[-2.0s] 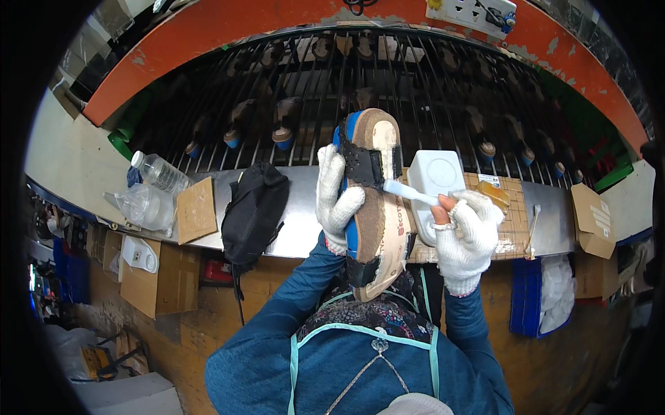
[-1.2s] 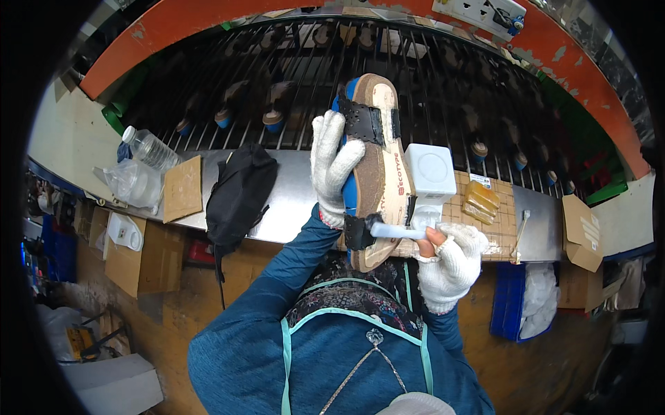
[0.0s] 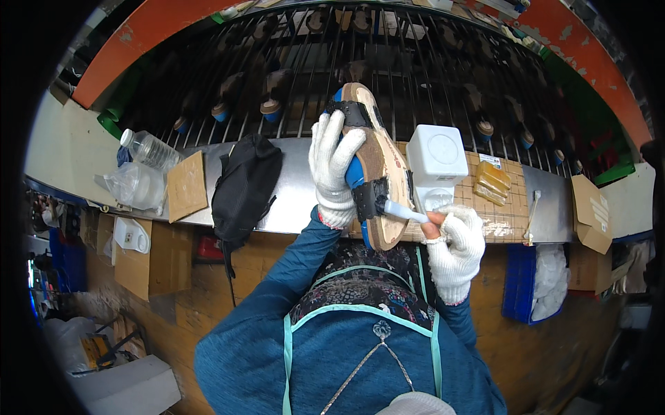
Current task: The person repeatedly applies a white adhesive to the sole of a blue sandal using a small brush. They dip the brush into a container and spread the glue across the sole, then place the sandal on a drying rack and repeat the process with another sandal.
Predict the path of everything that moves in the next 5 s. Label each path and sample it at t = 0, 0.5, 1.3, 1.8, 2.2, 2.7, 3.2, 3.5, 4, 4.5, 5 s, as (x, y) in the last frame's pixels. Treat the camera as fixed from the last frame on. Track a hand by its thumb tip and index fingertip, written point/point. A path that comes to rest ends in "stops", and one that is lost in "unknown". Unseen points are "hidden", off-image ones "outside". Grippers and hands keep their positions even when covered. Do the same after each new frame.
small light-blue glue brush: (408, 214) (418, 212) (407, 223) (408, 233) (399, 238) (404, 250) (454, 214) (450, 215) (446, 203) (410, 189) (409, 175)
cork sandal on blue last: (372, 168) (381, 162) (385, 165) (378, 169) (375, 179) (372, 185) (325, 196) (324, 205) (371, 198) (386, 209) (381, 203)
left hand: (369, 154)/(360, 134) (377, 147)/(369, 123) (388, 152)/(372, 118) (392, 169)/(374, 121) (383, 178)/(383, 130) (379, 182)/(381, 140) (286, 173)/(318, 156) (299, 185)/(338, 177) (334, 159)/(365, 161) (366, 190)/(375, 185) (364, 182)/(376, 182)
right hand: (422, 227)/(430, 215) (431, 234)/(439, 224) (423, 239)/(437, 228) (426, 241)/(438, 233) (419, 243)/(430, 233) (415, 251)/(430, 240) (465, 228)/(470, 230) (461, 226)/(467, 227) (457, 219)/(462, 218) (424, 209)/(431, 198) (425, 190)/(433, 179)

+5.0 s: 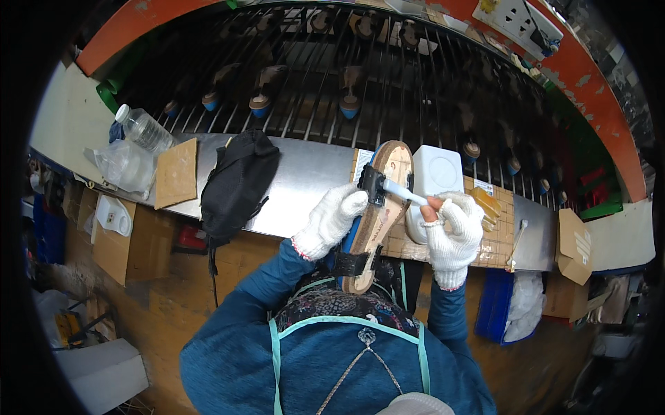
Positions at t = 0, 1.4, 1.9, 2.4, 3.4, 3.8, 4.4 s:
small light-blue glue brush: (407, 194) (413, 214) (408, 228) (418, 197) (375, 261) (380, 266) (379, 271)
cork sandal on blue last: (376, 218) (390, 206) (391, 192) (384, 195) (354, 183) (378, 195) (386, 207)
left hand: (363, 195)/(372, 196) (375, 154)/(394, 168) (377, 134)/(396, 151) (357, 135)/(382, 141) (326, 125)/(355, 133) (366, 135)/(388, 147) (374, 149)/(406, 162)
right hand: (421, 210)/(431, 201) (428, 227)/(438, 218) (423, 240)/(432, 231) (429, 219)/(438, 215) (395, 259)/(403, 250) (401, 260)/(408, 254) (398, 270)/(407, 260)

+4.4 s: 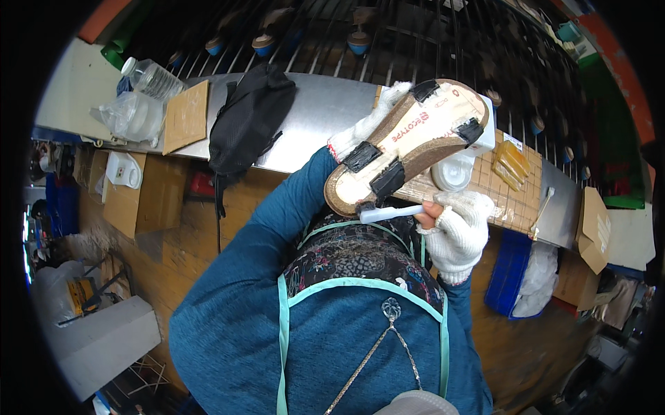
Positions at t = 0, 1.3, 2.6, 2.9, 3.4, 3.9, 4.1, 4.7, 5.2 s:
small light-blue glue brush: (396, 213) (521, 173) (533, 94) (572, 136) (493, 198) (468, 188) (465, 189) (479, 176) (457, 146)
cork sandal on blue last: (407, 143) (402, 79) (417, 55) stops
cork sandal with wide black strap on blue last: (493, 87) (493, 87) (498, 97) (514, 105) (366, 163) (287, 128) (292, 130) (408, 163) (407, 170)
left hand: (395, 80)/(431, 99) (388, 62)/(424, 84) (396, 64)/(403, 65) (428, 74)/(439, 74) (359, 208)/(391, 122) (252, 161)/(287, 106) (263, 163)/(289, 113) (404, 141)/(398, 114) (391, 150)/(386, 106)
right hand: (417, 214)/(428, 202) (515, 189)/(500, 181) (517, 89)/(517, 96) (544, 136)/(551, 139) (490, 211)/(492, 208) (476, 201)/(482, 206) (476, 202)/(482, 205) (485, 201)/(494, 199) (463, 170)/(474, 162)

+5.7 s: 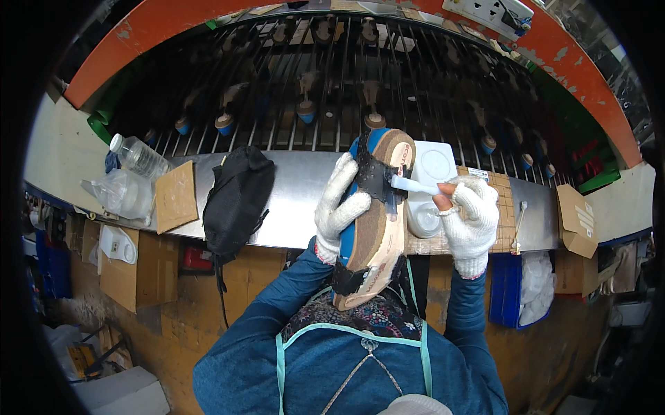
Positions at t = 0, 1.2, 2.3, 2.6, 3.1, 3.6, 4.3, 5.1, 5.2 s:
small light-blue glue brush: (419, 187) (416, 212) (405, 211) (412, 230) (419, 232) (402, 238) (401, 223) (398, 265) (395, 270)
cork sandal with wide black strap on blue last: (372, 218) (369, 193) (364, 187) (373, 183) (380, 179) (364, 188) (364, 185) (373, 195) (373, 196)
left hand: (361, 207)/(365, 194) (363, 183)/(350, 167) (364, 177)/(354, 164) (372, 168)/(362, 154) (382, 163)/(368, 145) (363, 175)/(351, 153) (356, 170)/(352, 149) (371, 175)/(361, 147) (373, 176)/(362, 147)
right hand: (432, 200)/(440, 186) (432, 222)/(435, 212) (418, 225)/(429, 212) (422, 239)/(433, 229) (430, 238)/(443, 227) (414, 253)/(417, 247) (414, 238)/(420, 227) (414, 265)/(427, 255) (413, 266)/(426, 256)

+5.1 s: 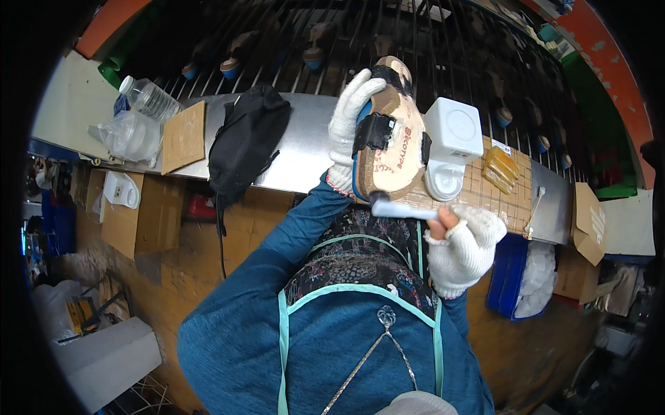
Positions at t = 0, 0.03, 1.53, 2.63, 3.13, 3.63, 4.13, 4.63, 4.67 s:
small light-blue glue brush: (408, 212) (405, 217) (434, 215) (451, 182) (436, 148) (427, 151) (420, 164) (420, 151) (420, 152)
cork sandal with wide black strap on blue last: (390, 135) (390, 136) (369, 142) (374, 160) (404, 166) (391, 166) (386, 174) (384, 168) (384, 167)
left hand: (390, 115)/(383, 83) (392, 116)/(384, 84) (405, 170)/(388, 99) (339, 126)/(359, 129) (392, 148)/(399, 149) (379, 140)/(388, 148) (366, 119)/(392, 130) (362, 118)/(388, 127) (362, 116)/(387, 126)
right hand: (426, 215)/(441, 205) (425, 216)/(441, 205) (444, 218)/(458, 207) (462, 194)/(462, 192) (447, 167)/(456, 158) (441, 165)/(449, 152) (435, 179)/(442, 169) (436, 168)/(445, 156) (435, 169)/(444, 158)

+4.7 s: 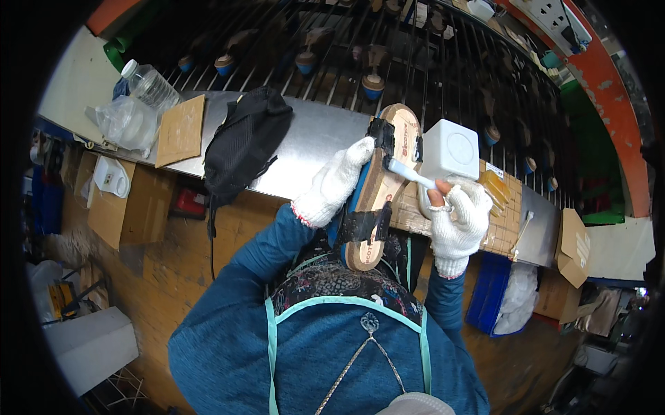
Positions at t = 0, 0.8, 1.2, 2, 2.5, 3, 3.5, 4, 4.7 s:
small light-blue glue brush: (415, 175) (410, 198) (417, 203) (369, 229) (388, 218) (373, 234) (374, 236) (449, 143) (496, 215)
cork sandal with wide black strap on blue last: (378, 188) (388, 160) (389, 155) (347, 143) (370, 156) (379, 169) (373, 165) (373, 171) (403, 87)
left hand: (363, 137)/(384, 146) (371, 104)/(391, 117) (368, 98)/(394, 113) (314, 93)/(340, 95) (349, 93)/(375, 104) (369, 104)/(395, 119) (345, 105)/(387, 115) (351, 120)/(378, 130) (393, 86)/(418, 110)
right hand: (428, 194)/(438, 183) (425, 212)/(435, 203) (431, 208)/(441, 198) (393, 230)/(404, 223) (407, 225)/(416, 219) (396, 235)/(403, 227) (394, 240)/(404, 230) (458, 168)/(466, 175) (493, 222)/(490, 219)

